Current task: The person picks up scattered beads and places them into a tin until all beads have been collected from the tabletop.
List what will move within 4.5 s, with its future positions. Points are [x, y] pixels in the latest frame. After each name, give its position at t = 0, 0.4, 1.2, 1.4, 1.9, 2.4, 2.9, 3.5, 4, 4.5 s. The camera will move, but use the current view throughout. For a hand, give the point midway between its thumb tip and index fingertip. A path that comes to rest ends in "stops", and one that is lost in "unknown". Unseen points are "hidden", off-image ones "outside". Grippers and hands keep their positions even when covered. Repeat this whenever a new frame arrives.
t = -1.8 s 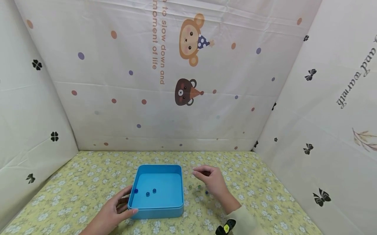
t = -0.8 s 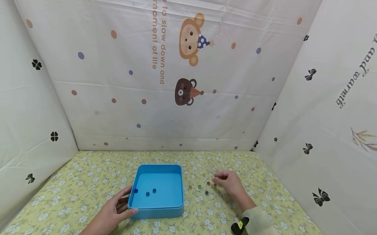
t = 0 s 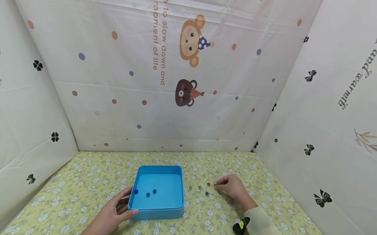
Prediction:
red glass bead: [215, 185] [215, 185] [216, 185] [216, 184] [214, 181] [209, 183] [208, 182] [205, 182] [202, 181] [199, 180]
right hand: [217, 188] [216, 189] [216, 189] [217, 188] [215, 185] [210, 185] [208, 185] [206, 185] [203, 185] [200, 182]

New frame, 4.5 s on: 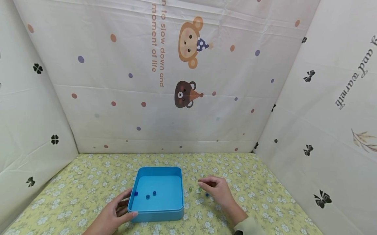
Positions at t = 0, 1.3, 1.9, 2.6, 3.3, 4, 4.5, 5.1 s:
red glass bead: [199, 181] [186, 181] [183, 181] [180, 182] [175, 181] [167, 181] [162, 182] [161, 183]
right hand: [200, 184] [187, 184] [183, 184] [181, 185] [176, 184] [166, 184] [161, 185] [159, 187]

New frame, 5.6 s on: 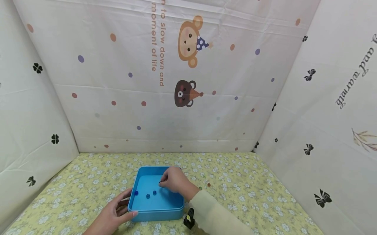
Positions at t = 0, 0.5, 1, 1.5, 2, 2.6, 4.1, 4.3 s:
red glass bead: [160, 183] [159, 187] [160, 189] [157, 190] stops
right hand: [159, 187] [158, 190] [159, 191] [161, 183] [172, 175] [193, 171] [209, 185] [209, 187]

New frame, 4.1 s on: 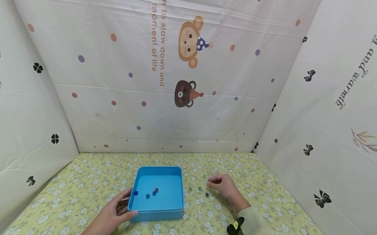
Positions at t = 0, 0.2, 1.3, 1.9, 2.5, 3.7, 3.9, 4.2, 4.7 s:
amber glass bead: [209, 185] [209, 185] [208, 185] [208, 183] [204, 180] [191, 178] [188, 178] [183, 177] [178, 175]
right hand: [209, 185] [208, 187] [208, 189] [208, 187] [204, 183] [191, 181] [188, 181] [184, 181] [178, 179]

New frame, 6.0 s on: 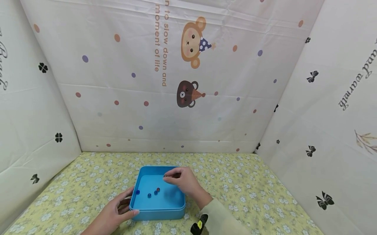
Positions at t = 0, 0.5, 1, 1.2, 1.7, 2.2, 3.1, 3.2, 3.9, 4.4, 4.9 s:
amber glass bead: [164, 176] [159, 178] [156, 182] [155, 183] [154, 186] [153, 188] [140, 183] stops
right hand: [164, 180] [158, 182] [155, 187] [154, 188] [153, 190] [153, 188] [165, 180] [167, 179] [186, 177] [199, 179] [209, 182]

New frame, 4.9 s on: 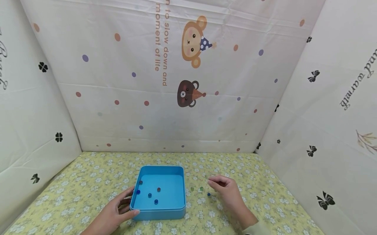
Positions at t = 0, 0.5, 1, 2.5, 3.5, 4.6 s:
right hand: [209, 182] [215, 184] [211, 193] [210, 199] stops

